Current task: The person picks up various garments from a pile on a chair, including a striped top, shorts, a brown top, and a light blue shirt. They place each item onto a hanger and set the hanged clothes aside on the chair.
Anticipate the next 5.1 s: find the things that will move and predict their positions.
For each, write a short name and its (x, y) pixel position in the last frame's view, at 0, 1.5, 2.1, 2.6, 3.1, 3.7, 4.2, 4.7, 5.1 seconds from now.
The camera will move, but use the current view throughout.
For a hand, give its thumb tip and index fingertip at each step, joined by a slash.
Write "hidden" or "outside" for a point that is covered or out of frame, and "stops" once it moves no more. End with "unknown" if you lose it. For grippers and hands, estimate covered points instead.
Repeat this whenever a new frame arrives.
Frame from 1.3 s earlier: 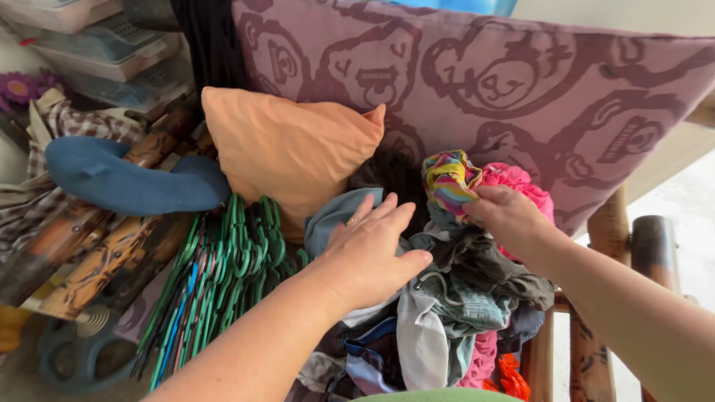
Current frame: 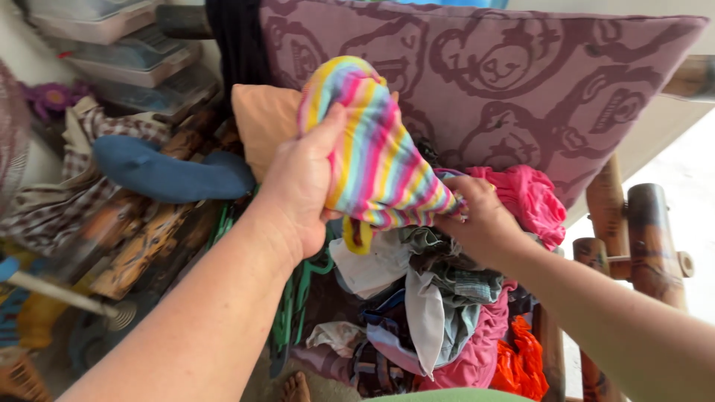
rainbow striped top: (369, 156) (263, 319) outside hidden hidden outside outside outside outside
left hand: (339, 105)/(364, 122) (9, 231)/(45, 233) outside unknown
right hand: (436, 223)/(444, 183) (517, 213)/(525, 215) outside unknown

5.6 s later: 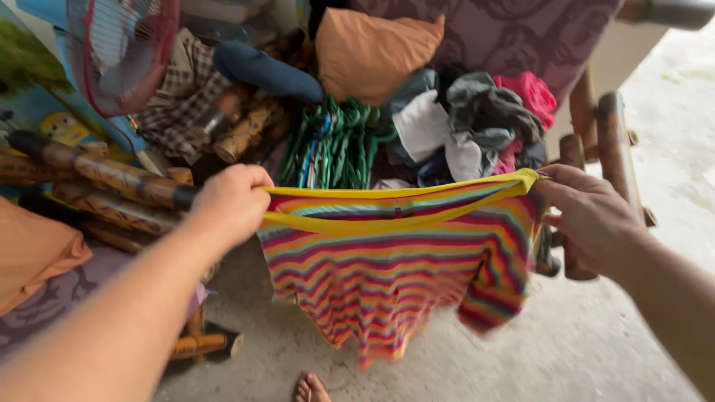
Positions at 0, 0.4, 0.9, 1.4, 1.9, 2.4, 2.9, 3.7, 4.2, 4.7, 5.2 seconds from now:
rainbow striped top: (391, 262) (325, 194) (291, 138) (284, 99) (282, 102) (256, 102) (252, 145) (335, 222) (341, 231) (333, 205) (318, 259)
green hanger with barcode sticker: hidden hidden hidden hidden (303, 116) (290, 104) (340, 98) (426, 138) (433, 119) (458, 59) (333, 159)
left hand: (261, 194)/(268, 189) (208, 147)/(224, 149) (219, 69)/(242, 72) (249, 66)/(263, 69) (247, 76)/(251, 81) (222, 57)/(229, 67) (223, 100)/(237, 75) (348, 143)/(357, 131) (378, 143)/(389, 112) (386, 85)/(393, 53) (258, 192)/(271, 163)
right hand: (535, 184)/(522, 184) (426, 104)/(419, 108) (353, 92)/(354, 87) (312, 108)/(318, 114) (305, 114)/(312, 124) (312, 107)/(315, 116) (387, 100)/(389, 103) (459, 78)/(457, 66) (475, 114)/(483, 114) (392, 217)/(378, 216) (434, 185)/(414, 175)

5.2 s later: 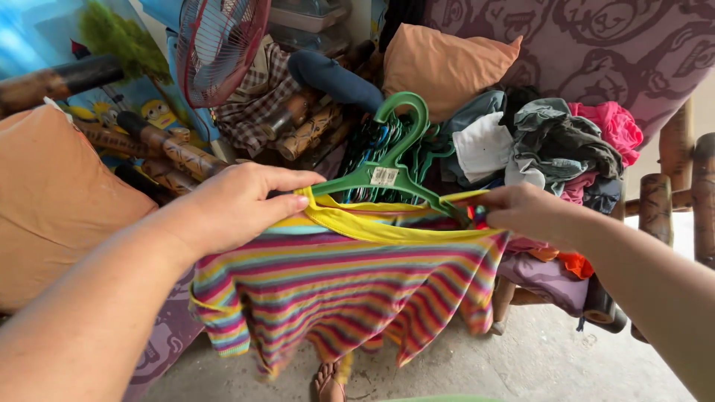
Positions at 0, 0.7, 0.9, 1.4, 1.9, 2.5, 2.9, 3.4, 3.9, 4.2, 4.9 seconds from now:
rainbow striped top: (352, 279) (375, 254) (372, 259) (409, 249) (327, 268) (135, 209) (45, 210) (207, 195) (206, 208) (179, 218) (179, 218)
green hanger with barcode sticker: (383, 181) (396, 145) (408, 143) (401, 143) (257, 147) outside outside (157, 94) (184, 110) (183, 131) (183, 131)
left hand: (305, 206)/(322, 178) (323, 179)/(323, 158) (331, 179)/(332, 157) (321, 178)/(320, 155) (195, 160)/(167, 117) outside outside (170, 154)/(145, 158) (213, 153)/(188, 158) (245, 153)/(227, 157) (220, 168)/(204, 175)
right hand: (487, 222)/(466, 207) (477, 164)/(482, 164) (487, 156)/(489, 160) (530, 135)/(521, 122) (393, 167)/(379, 154) (94, 116)/(81, 116) (69, 106)/(57, 103) (225, 145)/(227, 139) (252, 164)/(253, 161) (285, 154)/(288, 154) (227, 160)/(230, 158)

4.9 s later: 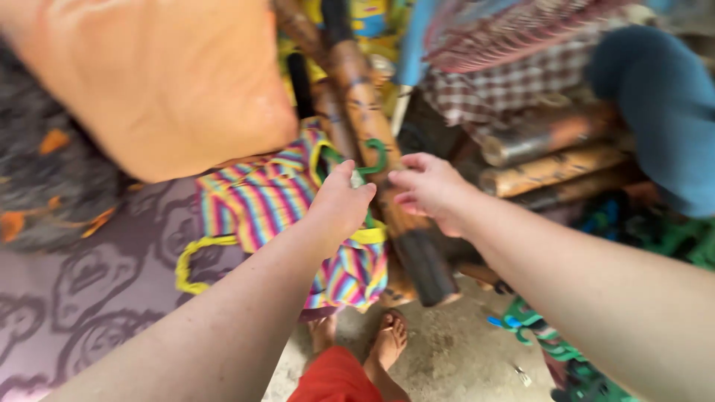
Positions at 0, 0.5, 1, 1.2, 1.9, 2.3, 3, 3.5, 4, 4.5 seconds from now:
rainbow striped top: (285, 218) (305, 236) (380, 232) (378, 225) (387, 202) stops
green hanger with barcode sticker: (357, 176) (374, 172) (498, 165) (477, 172) (469, 178) stops
left hand: (375, 185)/(352, 163) (357, 184)/(339, 166) (426, 201)/(411, 179) (439, 201)/(425, 174) (503, 190)/(476, 162) (644, 305)/(611, 261) outside outside outside outside
right hand: (392, 174)/(398, 163) (413, 137)/(413, 140) (570, 129)/(557, 130) (534, 154)/(539, 145) (542, 218)/(546, 208) (698, 386)/(696, 372) outside outside outside outside

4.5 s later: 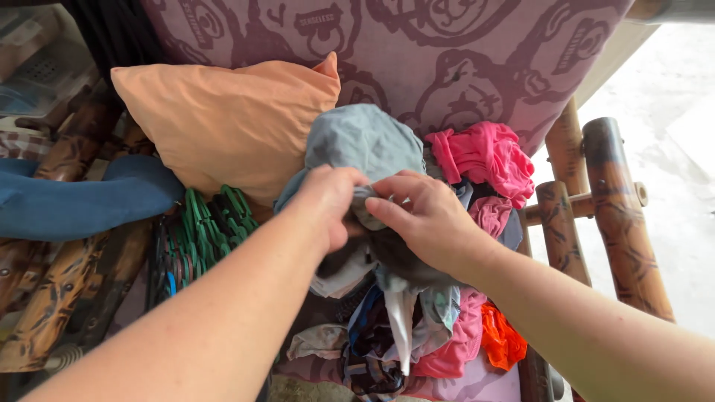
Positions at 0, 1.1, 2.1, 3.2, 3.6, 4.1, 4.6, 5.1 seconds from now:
grey-green drawstring shorts: (363, 168) (333, 195) outside outside outside outside outside outside
left hand: (365, 175)/(370, 172) (372, 253)/(343, 176) outside unknown
right hand: (372, 206)/(374, 194) (388, 131)/(356, 134) outside outside outside outside outside (211, 337)/(217, 339)

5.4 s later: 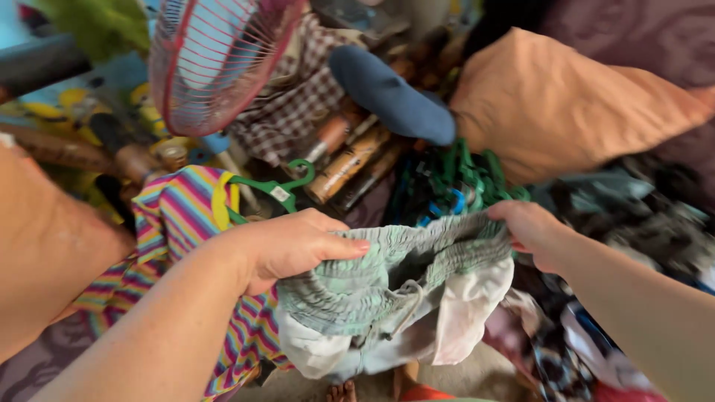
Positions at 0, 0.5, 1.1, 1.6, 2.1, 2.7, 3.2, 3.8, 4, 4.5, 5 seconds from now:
grey-green drawstring shorts: (391, 290) (376, 245) (384, 240) (387, 242) (384, 237) (397, 260) (397, 324) (423, 278) (428, 263) (417, 262) (417, 273)
thin green hanger: hidden (474, 183) (474, 183) (479, 190) (473, 185) (525, 186) (619, 274) (543, 209) (524, 212) (517, 232) (517, 232)
blue hanger: (449, 207) (449, 207) (449, 207) (449, 207) (449, 207) (449, 207) (449, 207) (449, 207) (449, 207) (452, 204) (458, 193)
left hand: (364, 250)/(372, 267) (372, 194)/(369, 212) (379, 193)/(377, 210) (391, 190)/(381, 207) (391, 185)/(380, 203) (404, 204)/(404, 226) (413, 246)/(421, 266) (436, 206)/(439, 229) (435, 200)/(435, 224) (411, 200)/(415, 225) (414, 213)/(422, 234)
right hand: (492, 211)/(483, 216) (444, 196)/(444, 189) (514, 195)/(515, 190) (492, 197)/(495, 190) (484, 189)/(483, 192) (579, 155)/(564, 162) (666, 195)/(646, 202) (566, 169)/(559, 166) (554, 175)/(556, 171) (466, 196)/(468, 200) (494, 174)/(493, 180)

